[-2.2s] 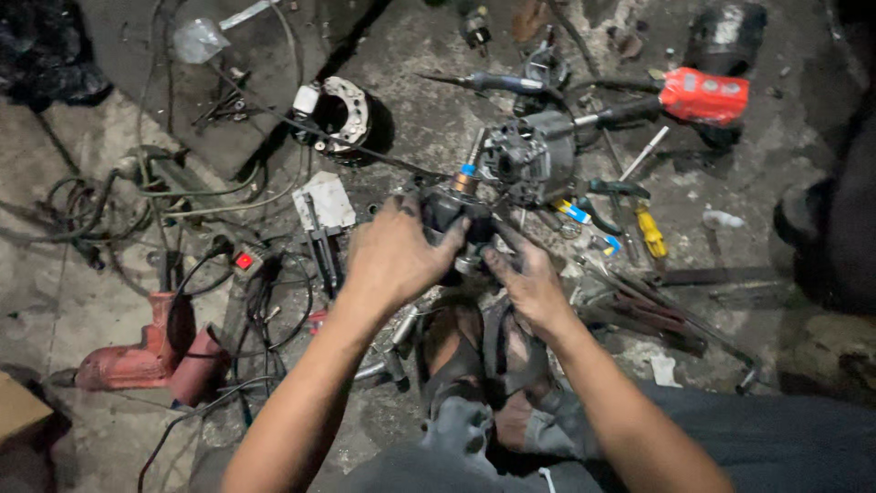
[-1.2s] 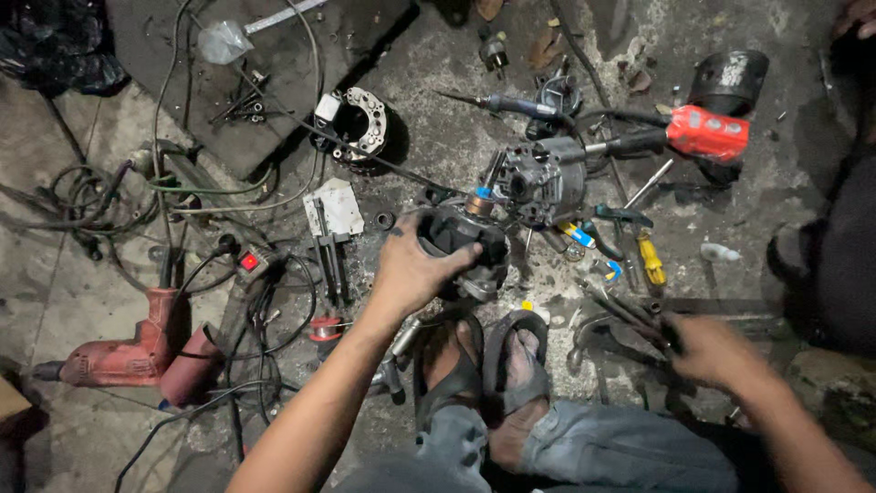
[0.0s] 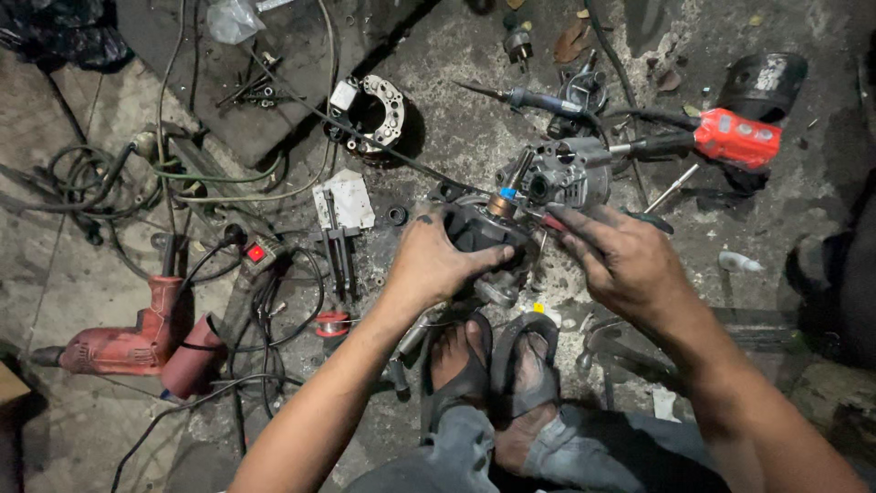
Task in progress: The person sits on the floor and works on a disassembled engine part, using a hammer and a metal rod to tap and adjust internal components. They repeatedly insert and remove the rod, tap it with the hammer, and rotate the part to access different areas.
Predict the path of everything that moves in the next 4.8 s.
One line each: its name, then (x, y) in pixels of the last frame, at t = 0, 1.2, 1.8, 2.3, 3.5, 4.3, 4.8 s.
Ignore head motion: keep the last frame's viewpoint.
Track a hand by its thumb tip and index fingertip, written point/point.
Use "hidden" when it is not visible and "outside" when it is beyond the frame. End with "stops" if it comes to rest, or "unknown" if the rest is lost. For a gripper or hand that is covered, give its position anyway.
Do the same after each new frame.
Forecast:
alternator rotor in metal end housing: (487, 244) (489, 245) (489, 241) (487, 243) (460, 251) (446, 253) (450, 254)
red-handled blade tool: (547, 219) (524, 215) (529, 215) (553, 221) (576, 235) (560, 243) (568, 258)
small piece of blue tape: (508, 193) (509, 195) (514, 195) (512, 194) (489, 203) (472, 207) (478, 208)
left hand: (507, 259)/(461, 219) (513, 253)/(482, 215) (515, 253)/(481, 217) (505, 249)/(453, 208) (406, 271)/(430, 245) (411, 266)/(425, 259) (407, 262)/(423, 263)
right hand: (566, 241)/(556, 208) (549, 247)/(541, 201) (562, 245)/(555, 211) (566, 243)/(556, 206) (560, 248)/(549, 221) (540, 256)/(526, 220) (554, 269)/(540, 237)

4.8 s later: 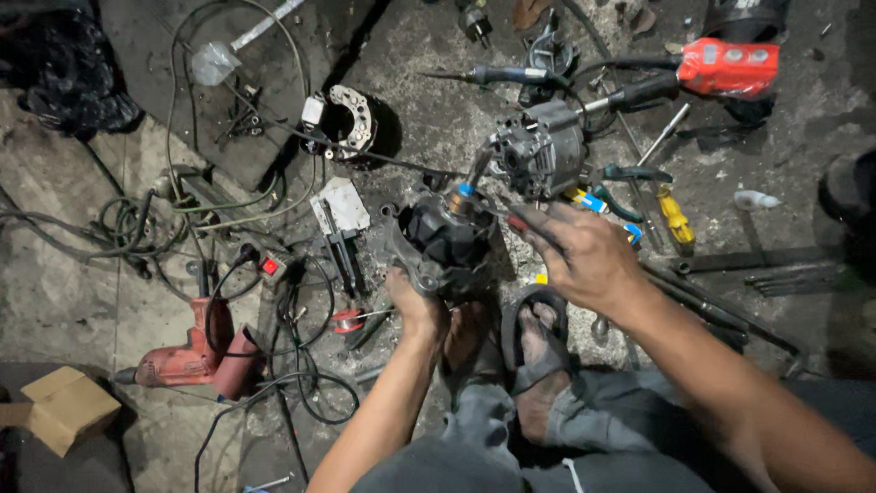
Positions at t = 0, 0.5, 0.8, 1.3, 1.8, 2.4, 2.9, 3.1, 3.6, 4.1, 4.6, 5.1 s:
alternator rotor in metal end housing: (448, 240) (453, 235) (454, 237) (462, 236) (467, 235) (467, 232) (452, 245) (465, 242) (468, 243) (464, 244) stops
red-handled blade tool: (521, 225) (531, 212) (532, 216) (536, 216) (534, 207) (540, 209) (514, 217) (526, 212) (536, 207) (534, 209) (535, 208) (534, 220)
small piece of blue tape: (467, 190) (474, 187) (479, 189) (493, 192) (501, 183) (502, 179) (472, 193) (488, 186) (493, 185) (488, 188) (501, 195) (493, 198)
left hand: (407, 254)/(422, 252) (405, 258)/(418, 242) (405, 256)/(422, 243) (406, 260)/(412, 244) (435, 258)/(408, 237) (435, 251)/(407, 231) (403, 269)/(435, 256) (422, 268)/(453, 263) (425, 255)/(459, 262) (416, 259)/(453, 267) (428, 252)/(459, 265) (423, 258)/(458, 268)
right hand: (533, 237)/(514, 208) (542, 227)/(528, 200) (542, 228)/(525, 199) (548, 232)/(530, 206) (547, 223)/(530, 194) (559, 228)/(543, 197) (531, 234)/(510, 199) (544, 231)/(523, 193) (548, 221)/(535, 199) (549, 224)/(531, 197) (548, 221)/(530, 197) (545, 236)/(534, 206)

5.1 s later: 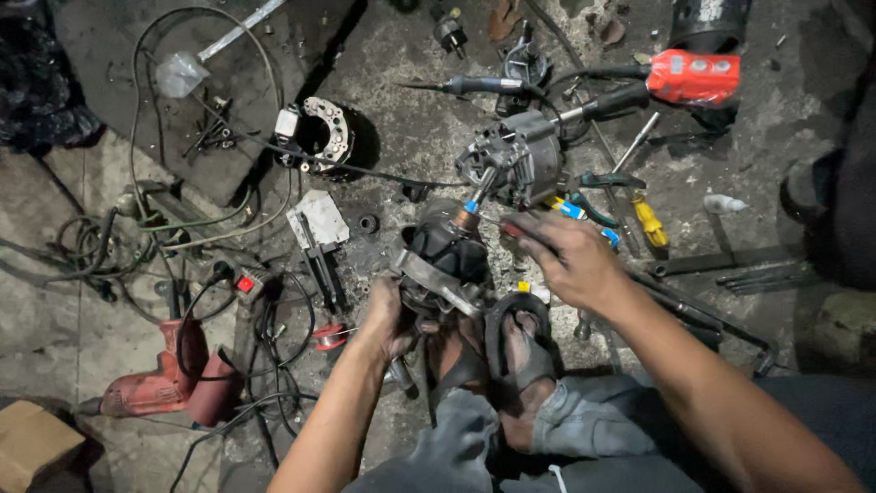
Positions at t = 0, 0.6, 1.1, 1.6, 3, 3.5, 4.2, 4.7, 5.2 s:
alternator rotor in metal end housing: (443, 257) (438, 258) (437, 266) (439, 266) (441, 269) (434, 275) (435, 272) (418, 260) (430, 260)
red-handled blade tool: (513, 229) (505, 223) (515, 234) (511, 220) (507, 219) (509, 209) (494, 225) (486, 203) (497, 211)
small piece of blue tape: (472, 207) (463, 205) (464, 217) (466, 216) (406, 86) stops
left hand: (403, 269)/(439, 278) (398, 261)/(431, 274) (391, 268)/(433, 276) (392, 268)/(436, 273) (389, 264)/(433, 273) (368, 292)/(411, 273) (483, 319)/(411, 262) (402, 288)/(364, 261) (460, 312)/(418, 264)
right hand: (525, 245)/(513, 216) (514, 233)/(497, 202) (524, 248)/(513, 220) (481, 233)/(493, 205) (480, 233)/(483, 222) (471, 239)/(477, 233) (468, 255)/(468, 241) (461, 238)/(460, 223) (468, 239)/(468, 229)

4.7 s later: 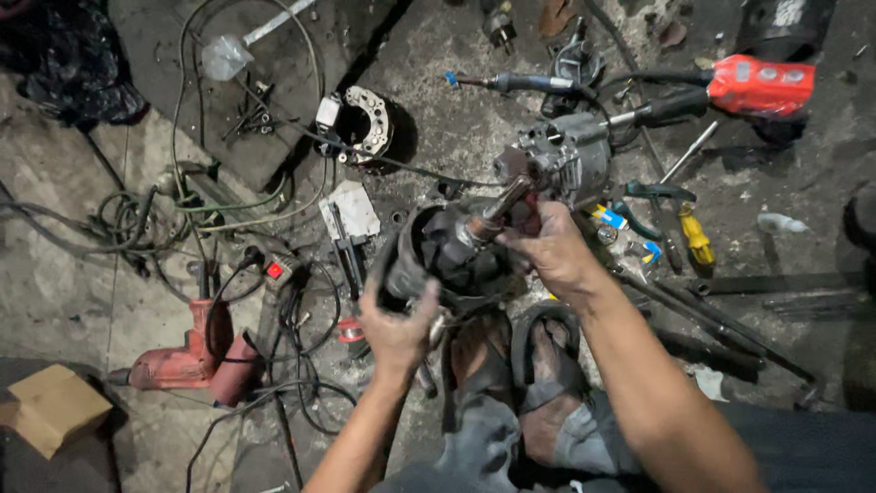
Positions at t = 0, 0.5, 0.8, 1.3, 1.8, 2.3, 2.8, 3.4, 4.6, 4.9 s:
alternator rotor in metal end housing: (452, 259) (464, 260) (462, 255) (465, 253) (475, 266) stops
red-handled blade tool: (527, 205) (537, 214) (537, 213) (542, 211) (545, 206) (536, 207) (540, 219) (549, 239) (526, 241) (523, 237)
left hand: (433, 287)/(395, 256) (491, 316)/(451, 264) (486, 315)/(404, 258) (443, 288)/(427, 258) (427, 285)/(464, 277) (429, 275)/(451, 277) (478, 302)/(471, 264) (482, 297)/(475, 264) (487, 301)/(472, 258) (481, 303)/(467, 260)
right hand: (498, 240)/(497, 224) (504, 241)/(505, 231) (501, 237)/(502, 224) (500, 239)/(503, 211) (499, 245)/(503, 217) (492, 243)/(502, 219) (505, 249)/(521, 217) (557, 250)/(545, 222) (536, 262)/(541, 231) (541, 268)/(540, 228)

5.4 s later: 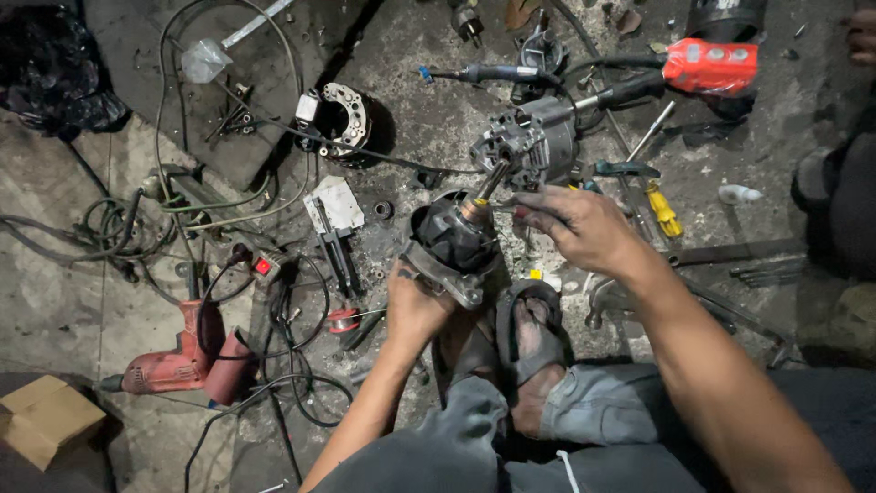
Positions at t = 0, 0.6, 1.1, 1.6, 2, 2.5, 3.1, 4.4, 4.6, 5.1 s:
red-handled blade tool: (524, 211) (526, 209) (534, 206) (606, 157) (517, 212) (581, 190) (564, 226) (590, 260) stops
left hand: (457, 277)/(450, 245) (464, 275)/(456, 243) (464, 274)/(460, 237) (461, 284)/(450, 246) (459, 285)/(451, 246) (458, 281)/(448, 249) (461, 284)/(454, 247) (465, 285)/(450, 249) (462, 291)/(450, 253) (465, 295)/(447, 258)
right hand: (532, 218)/(519, 199) (514, 218)/(497, 194) (528, 213)/(506, 186) (593, 170)/(588, 142) (473, 221)/(496, 219) (544, 184)/(549, 189) (571, 232)/(589, 192) (471, 227)/(479, 215) (471, 238)/(475, 217) (473, 249)/(474, 223)

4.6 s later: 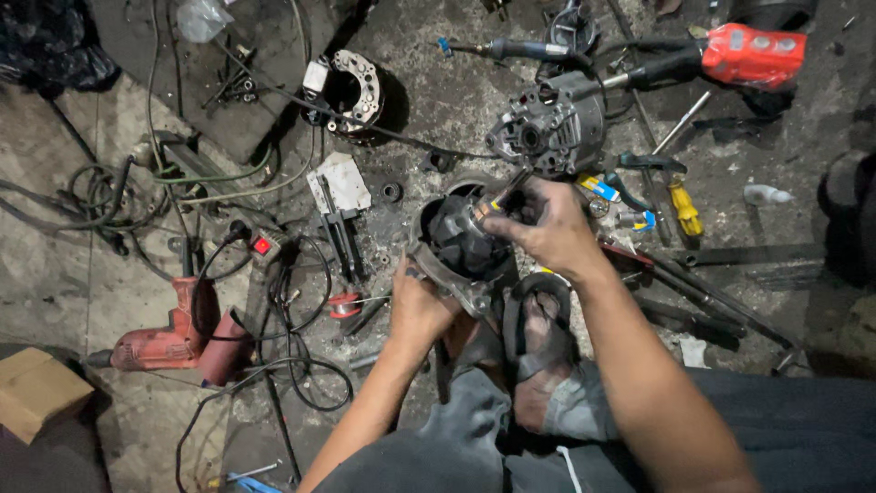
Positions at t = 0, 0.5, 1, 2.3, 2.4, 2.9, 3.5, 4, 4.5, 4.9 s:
alternator rotor in metal end housing: (464, 241) (464, 243) (472, 227) (493, 285) (495, 288) (490, 299) (513, 280) (493, 286) (476, 292) (479, 292)
left hand: (473, 282)/(463, 240) (474, 284)/(458, 245) (478, 291)/(437, 212) (510, 333)/(440, 283) (514, 329)/(451, 280) (498, 345)/(527, 307) (537, 327)/(561, 296) (517, 320)/(522, 290) (497, 329)/(492, 312) (499, 336)/(496, 312)
right hand: (486, 226)/(491, 204) (487, 238)/(489, 210) (493, 246)/(490, 188) (475, 257)/(482, 233) (472, 258)/(480, 235) (470, 250)/(473, 238) (582, 235)/(547, 214) (528, 310)/(523, 273) (497, 309)/(510, 276) (524, 297)/(500, 308)

